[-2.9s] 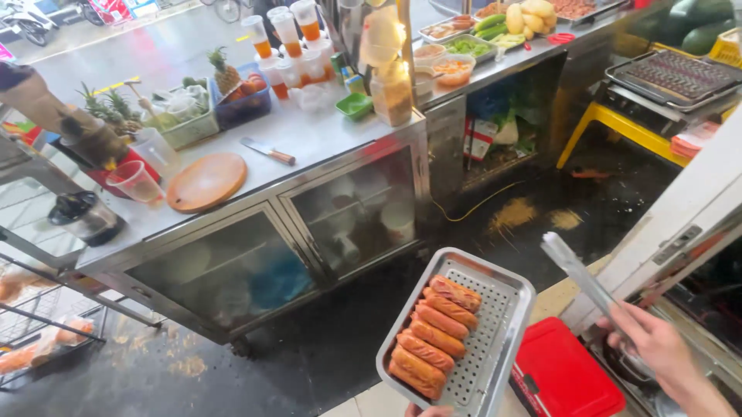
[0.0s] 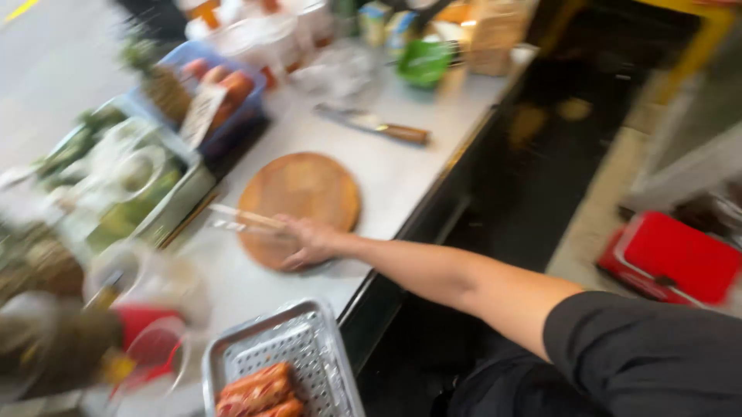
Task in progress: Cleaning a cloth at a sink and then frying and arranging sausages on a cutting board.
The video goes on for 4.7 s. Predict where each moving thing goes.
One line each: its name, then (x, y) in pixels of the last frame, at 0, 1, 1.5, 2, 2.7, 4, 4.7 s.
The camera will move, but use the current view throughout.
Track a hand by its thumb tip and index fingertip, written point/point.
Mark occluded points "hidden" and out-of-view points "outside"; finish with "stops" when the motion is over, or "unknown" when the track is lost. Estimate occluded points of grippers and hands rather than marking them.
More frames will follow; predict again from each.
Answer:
perforated metal tray: hidden hidden hidden (643, 208) (439, 278) (342, 302) (324, 294)
metal tongs: (249, 221) outside outside outside (480, 244) (315, 192) (340, 276)
fried sausage: hidden hidden hidden hidden hidden (278, 222) (289, 210)
right hand: (292, 262)/(278, 215) outside outside outside (516, 238)/(489, 219) (342, 190)/(329, 180) (364, 262)/(341, 255)

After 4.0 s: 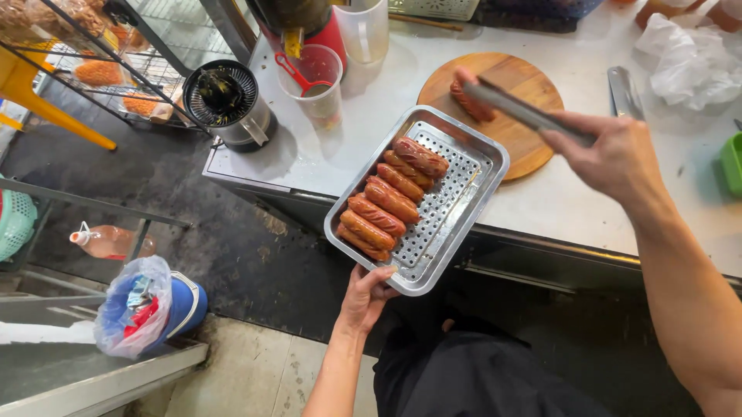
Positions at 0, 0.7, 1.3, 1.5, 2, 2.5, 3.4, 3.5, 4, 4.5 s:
perforated metal tray: (417, 199) (418, 178) (414, 173) (419, 172) (396, 189) (396, 189) (402, 187) (403, 190) (417, 178) (393, 196)
metal tongs: (527, 112) (448, 183) (493, 127) (451, 165) (498, 117) (455, 148) (532, 105) (559, 97) (493, 146) (530, 142)
fried sausage: (473, 93) (491, 96) stops
fried sausage: hidden (394, 177) (505, 92) stops
fried sausage: hidden hidden (398, 158) (400, 155) (457, 101) (471, 97) stops
fried sausage: hidden hidden hidden hidden hidden (394, 139) (483, 77) (517, 74) (514, 86) (514, 86)
fried sausage: hidden hidden (389, 173) (393, 171) (372, 186) (372, 184) (377, 185) (376, 187) (389, 178) (472, 120)
fried sausage: hidden hidden hidden hidden hidden hidden hidden hidden (373, 196) (352, 214)
dark fried sausage: hidden hidden hidden hidden hidden hidden (420, 122) (422, 123) (435, 112) (414, 130)
fried sausage: hidden hidden hidden hidden (386, 161) (383, 161) (403, 145) (404, 145) (418, 136) (398, 152)
left hand: (389, 269)/(386, 245) (390, 250)/(390, 230) (389, 245)/(389, 223) (393, 245)/(391, 221) (374, 260)/(375, 237) (372, 263)/(371, 236) (375, 261)/(377, 237) (375, 261)/(377, 237) (388, 251)/(388, 229) (366, 269)/(368, 247)
right hand: (545, 140)/(549, 120) (475, 200)/(471, 174) (514, 149)/(513, 125) (477, 187)/(474, 160) (515, 136)/(519, 116) (474, 173)/(475, 145) (551, 130)/(556, 108) (572, 118)/(581, 103) (515, 169)/(513, 144) (549, 165)/(554, 141)

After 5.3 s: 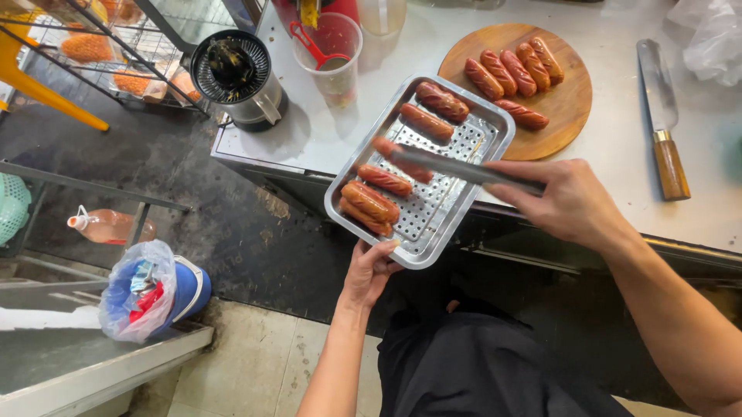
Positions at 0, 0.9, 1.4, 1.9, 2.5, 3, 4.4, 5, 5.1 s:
perforated metal tray: (420, 171) (412, 168) (387, 173) (399, 156) (412, 156) (449, 139) (624, 239) outside outside
metal tongs: (466, 170) (477, 158) (538, 142) (417, 199) (596, 126) (470, 165) outside outside outside
fried sausage: (401, 159) (475, 88) (475, 88) (475, 88) (475, 88) (475, 88) (475, 88) hidden hidden
fried sausage: (384, 181) (411, 130) (496, 122) (503, 126) (503, 126) (503, 126) (503, 126) hidden hidden
fried sausage: (370, 202) (359, 202) (337, 208) (358, 186) (545, 106) (564, 101) (564, 101) hidden hidden
fried sausage: hidden hidden hidden hidden (374, 172) (410, 147) (528, 114) hidden hidden
dark fried sausage: (442, 101) (436, 98) (406, 104) (417, 89) (433, 87) (473, 68) (728, 200) outside outside
fried sausage: (425, 123) (402, 126) (389, 128) (401, 110) (412, 112) (454, 92) (646, 202) outside outside
fried sausage: hidden hidden hidden hidden (356, 202) (390, 186) (476, 215) outside outside
left hand: (391, 244)/(391, 221) (382, 245)/(382, 220) (363, 247)/(362, 222) (382, 229)/(379, 205) (381, 229)/(382, 206) (417, 219)/(412, 192) (476, 261)/(487, 243) outside outside
right hand: (496, 192)/(490, 166) (494, 180)/(492, 150) (555, 167)/(558, 144) (441, 219)/(434, 186) (612, 152)/(628, 130) (490, 188)/(485, 156) outside outside outside

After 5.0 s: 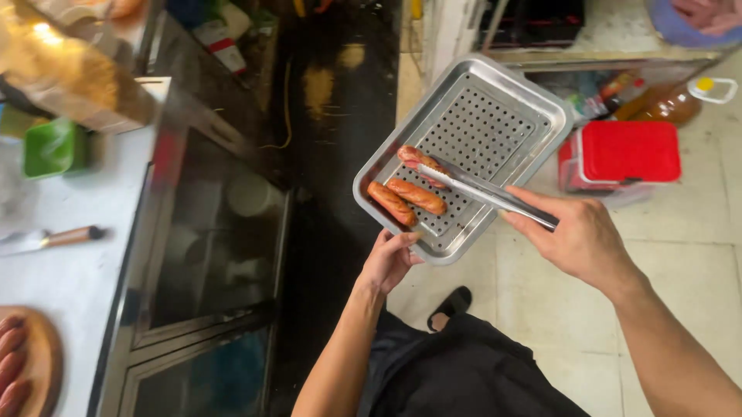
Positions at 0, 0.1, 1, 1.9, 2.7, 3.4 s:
perforated metal tray: (464, 156) (528, 144) (698, 22) (641, 50) (634, 15) (623, 12)
metal tongs: (487, 193) (537, 181) outside (738, 65) (712, 70) (665, 23)
dark fried sausage: (423, 164) (480, 146) (644, 43) (620, 74) (616, 36) (608, 38)
fried sausage: (416, 196) (483, 173) (675, 15) (652, 57) (646, 22) (636, 21)
fried sausage: (391, 204) (446, 183) (618, 72) (619, 96) (614, 58) (637, 30)
left hand: (411, 234)/(417, 214) (466, 213)/(470, 195) (646, 90)/(644, 82) (648, 96)/(635, 91) (643, 55)/(631, 53) (600, 155)/(582, 164)
right hand: (511, 219)/(514, 189) (560, 209)/(566, 180) outside outside/(738, 83) (734, 81)/(716, 86) (679, 29)/(668, 20)

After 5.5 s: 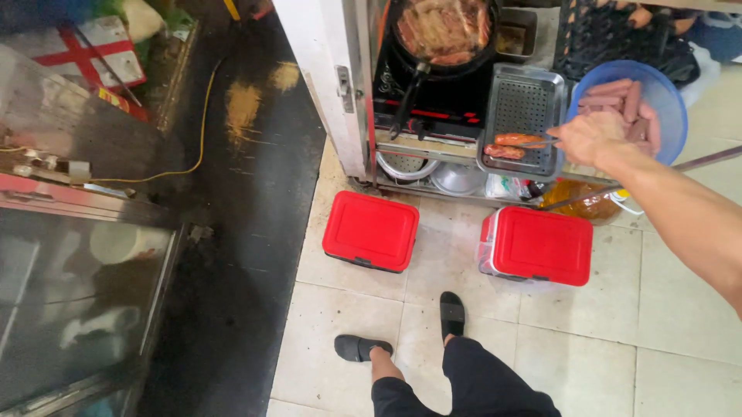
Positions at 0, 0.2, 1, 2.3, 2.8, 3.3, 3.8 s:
metal tongs: (543, 140) (542, 154) (170, 203) outside outside outside outside
fried sausage: hidden hidden (41, 276) outside stops
fried sausage: (518, 140) (518, 156) (86, 238) outside stops
right hand: (561, 147)/(556, 139) (567, 157)/(556, 143) (167, 240)/(157, 213) outside outside outside outside

